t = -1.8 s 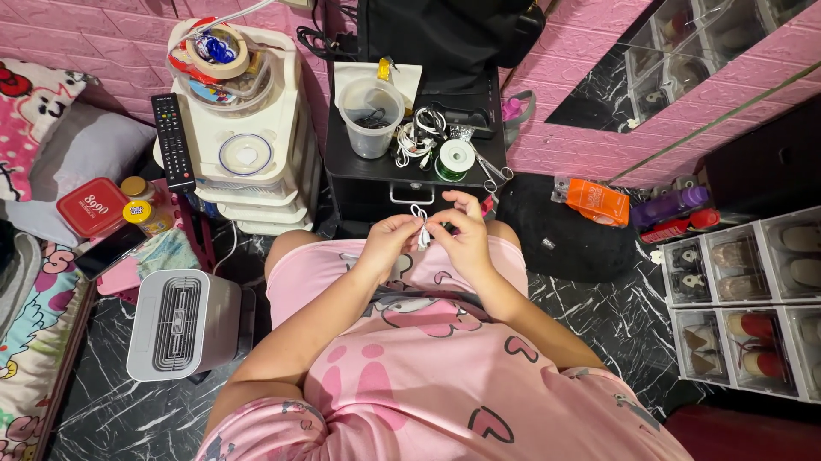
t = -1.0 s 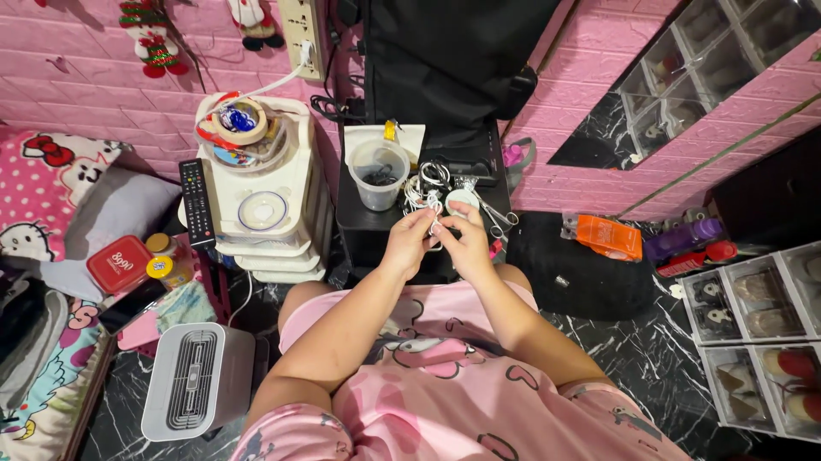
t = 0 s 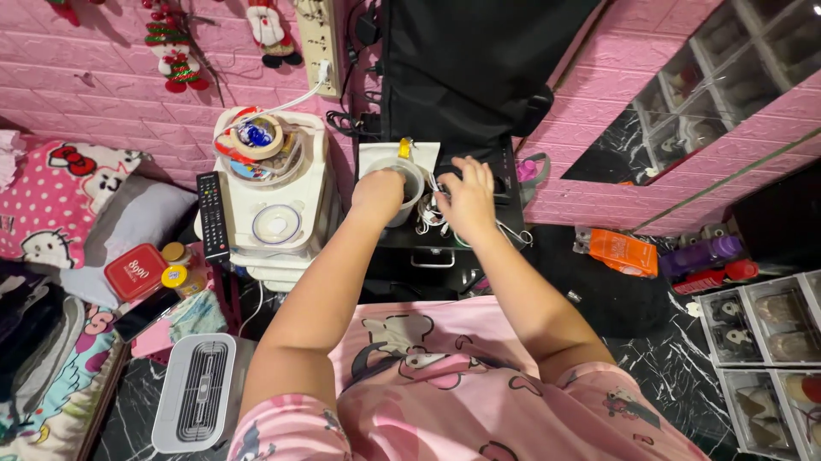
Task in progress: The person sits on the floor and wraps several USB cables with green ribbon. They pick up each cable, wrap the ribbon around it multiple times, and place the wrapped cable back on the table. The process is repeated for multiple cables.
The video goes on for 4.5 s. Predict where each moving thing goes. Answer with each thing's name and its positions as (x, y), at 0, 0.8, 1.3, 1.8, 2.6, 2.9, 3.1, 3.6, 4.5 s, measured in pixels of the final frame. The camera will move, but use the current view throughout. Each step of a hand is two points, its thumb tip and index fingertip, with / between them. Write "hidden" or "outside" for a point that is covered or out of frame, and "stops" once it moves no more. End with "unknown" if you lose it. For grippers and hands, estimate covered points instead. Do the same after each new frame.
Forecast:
black USB cable: hidden (410, 173) (423, 270) (431, 289) (435, 291) (432, 288) (434, 290) (436, 295) (425, 299)
left hand: (396, 188)/(399, 185) (404, 172)/(399, 164) (415, 268)/(418, 260) (424, 290)/(429, 280) (428, 302)/(434, 285) (427, 296)/(431, 286) (433, 301)/(430, 290) (435, 306)/(431, 291) (428, 304)/(428, 295)
right hand: (436, 197)/(441, 183) (423, 206)/(425, 186) (438, 268)/(426, 273) (441, 291)/(444, 282) (443, 291)/(435, 287) (441, 302)/(444, 291) (441, 294)/(445, 290) (447, 289)/(441, 292) (446, 299)/(440, 303)

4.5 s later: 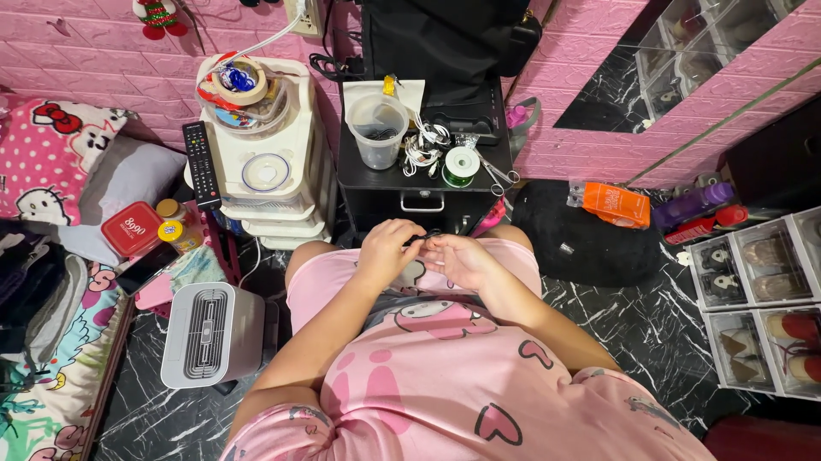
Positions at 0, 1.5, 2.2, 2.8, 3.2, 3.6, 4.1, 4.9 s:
black USB cable: (418, 239) (425, 230) (432, 227) (434, 222) (430, 227) (427, 234) (428, 234) (439, 227)
left hand: (420, 242)/(419, 233) (419, 230)/(422, 226) (423, 232)/(430, 224) (424, 230)/(429, 221) (414, 228)/(417, 221) (394, 215)/(397, 209) (417, 227)/(414, 204) (393, 244)/(387, 258)
right hand: (439, 241)/(433, 244) (432, 239)/(436, 230) (470, 159)/(474, 157) (435, 240)/(443, 228) (455, 236)/(450, 236) (460, 242)/(452, 242) (426, 239)/(420, 238) (498, 204)/(495, 214)

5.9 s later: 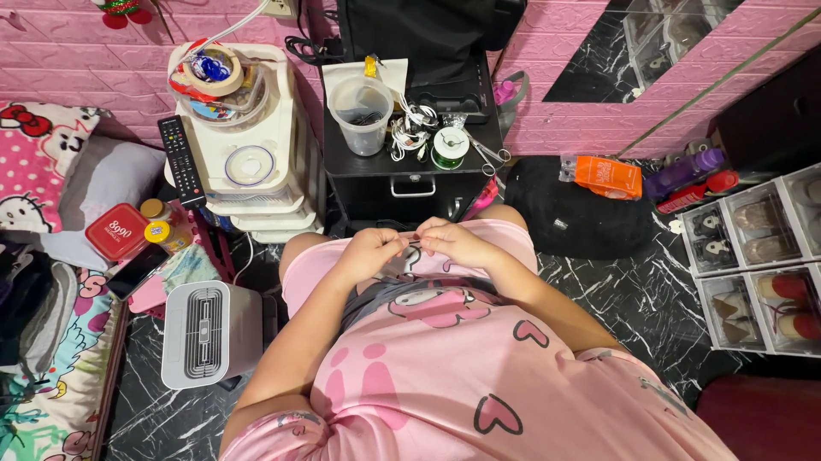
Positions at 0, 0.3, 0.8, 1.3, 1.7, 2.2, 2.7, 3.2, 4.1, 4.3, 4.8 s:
black USB cable: (409, 241) (409, 237) (412, 235) (410, 225) (416, 249) (413, 242) (395, 237) (401, 224) (412, 217) (409, 208) (400, 217)
left hand: (406, 242)/(398, 256) (384, 241)/(378, 254) (373, 240)/(371, 254) (350, 223)/(348, 233) (406, 234)/(420, 238) (403, 223)/(415, 231) (364, 198)/(378, 203) (400, 207)/(421, 213) (410, 220)/(420, 227) (401, 212)/(413, 220) (398, 207)/(411, 210)
right hand: (424, 242)/(421, 249) (442, 237)/(445, 247) (452, 236)/(453, 243) (466, 227)/(469, 235) (423, 236)/(424, 253) (421, 254)/(417, 261) (437, 283)/(444, 288) (403, 245)/(395, 242) (425, 217)/(425, 210) (431, 217)/(432, 211) (417, 228)/(412, 218)

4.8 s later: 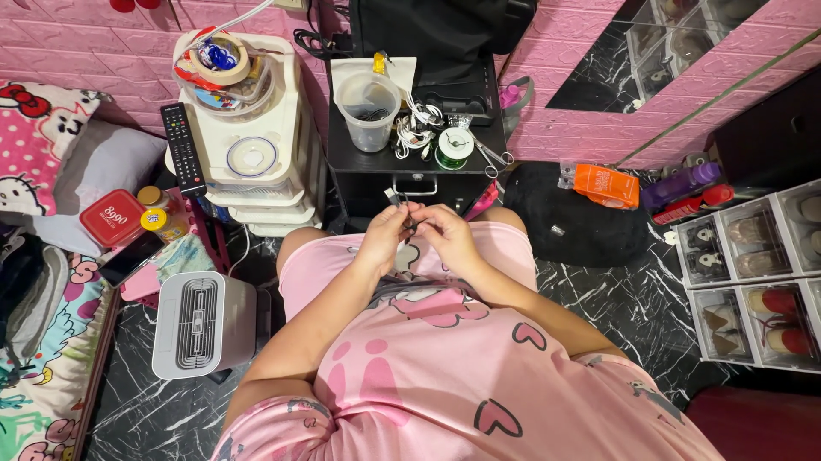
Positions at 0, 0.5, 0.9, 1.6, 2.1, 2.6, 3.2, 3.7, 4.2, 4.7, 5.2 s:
black USB cable: (404, 215) (402, 228) (411, 218) (421, 218) (426, 222) (417, 205) (411, 201) (412, 197) (411, 195) (412, 199) (414, 214)
left hand: (402, 205)/(415, 208) (399, 196)/(408, 201) (408, 212)/(416, 219) (420, 223)/(427, 234) (422, 225)/(428, 238) (409, 213)/(411, 223) (404, 211)/(409, 223) (405, 206)/(414, 217) (405, 205)/(417, 212) (409, 206)/(414, 208) (417, 212)/(418, 214)
right hand: (421, 227)/(416, 217) (410, 245)/(408, 247) (436, 214)/(430, 212) (429, 213)/(420, 204) (427, 214)/(422, 212) (447, 171)/(447, 165) (472, 146)/(472, 143) (432, 191)/(434, 187) (421, 207)/(420, 201) (423, 214)/(421, 208) (421, 219)/(420, 210)

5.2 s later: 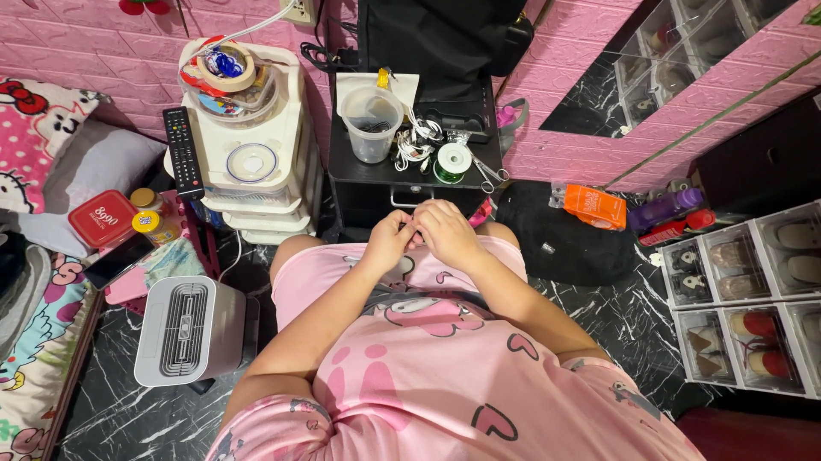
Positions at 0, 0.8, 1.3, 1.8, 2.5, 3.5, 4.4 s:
black USB cable: (413, 224) (417, 228) (416, 226) (418, 207) (417, 234) (418, 219) (418, 227)
left hand: (416, 223)/(417, 225) (421, 233)/(421, 229) (416, 222)/(414, 217) (414, 212)/(413, 202) (409, 229)/(411, 235) (413, 222)/(415, 225) (415, 222)/(417, 230)
right hand: (421, 228)/(420, 219) (423, 220)/(426, 215) (420, 220)/(423, 214) (420, 206)/(425, 205) (422, 231)/(425, 228) stops

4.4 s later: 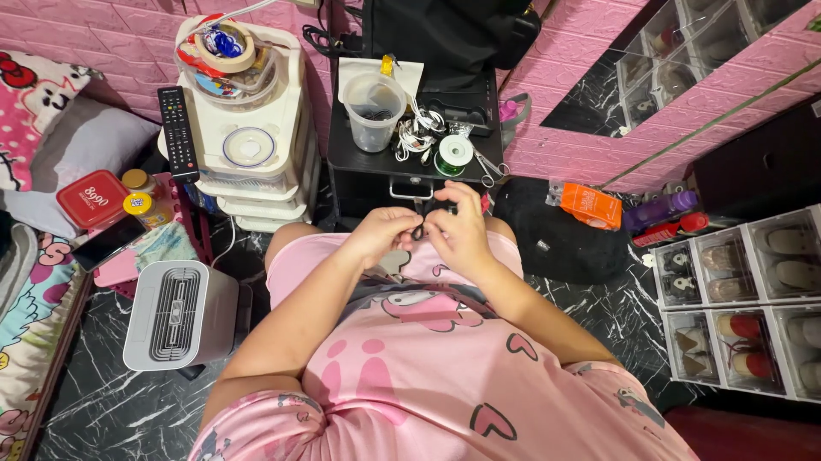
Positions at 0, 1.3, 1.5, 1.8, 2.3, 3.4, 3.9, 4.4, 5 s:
black USB cable: (422, 224) (428, 128) hidden hidden hidden hidden hidden hidden hidden
black coiled cable: hidden hidden hidden (380, 122) (375, 126) (420, 188) (431, 208) (428, 213) (422, 221)
left hand: (419, 218)/(420, 226) (410, 166)/(414, 157) (394, 159)/(389, 146) (378, 146)/(372, 134) (381, 154)/(375, 146) (416, 200)/(419, 193) (422, 221)/(421, 211) (416, 215)/(425, 220) (422, 230)/(417, 213)
right hand: (429, 226)/(432, 222) (428, 129)/(432, 123) (428, 123)/(432, 115) (402, 110)/(402, 101) (391, 115)/(389, 112) (430, 211)/(439, 206) (438, 220)/(438, 216) (439, 222)/(442, 209) (435, 217)/(435, 214)

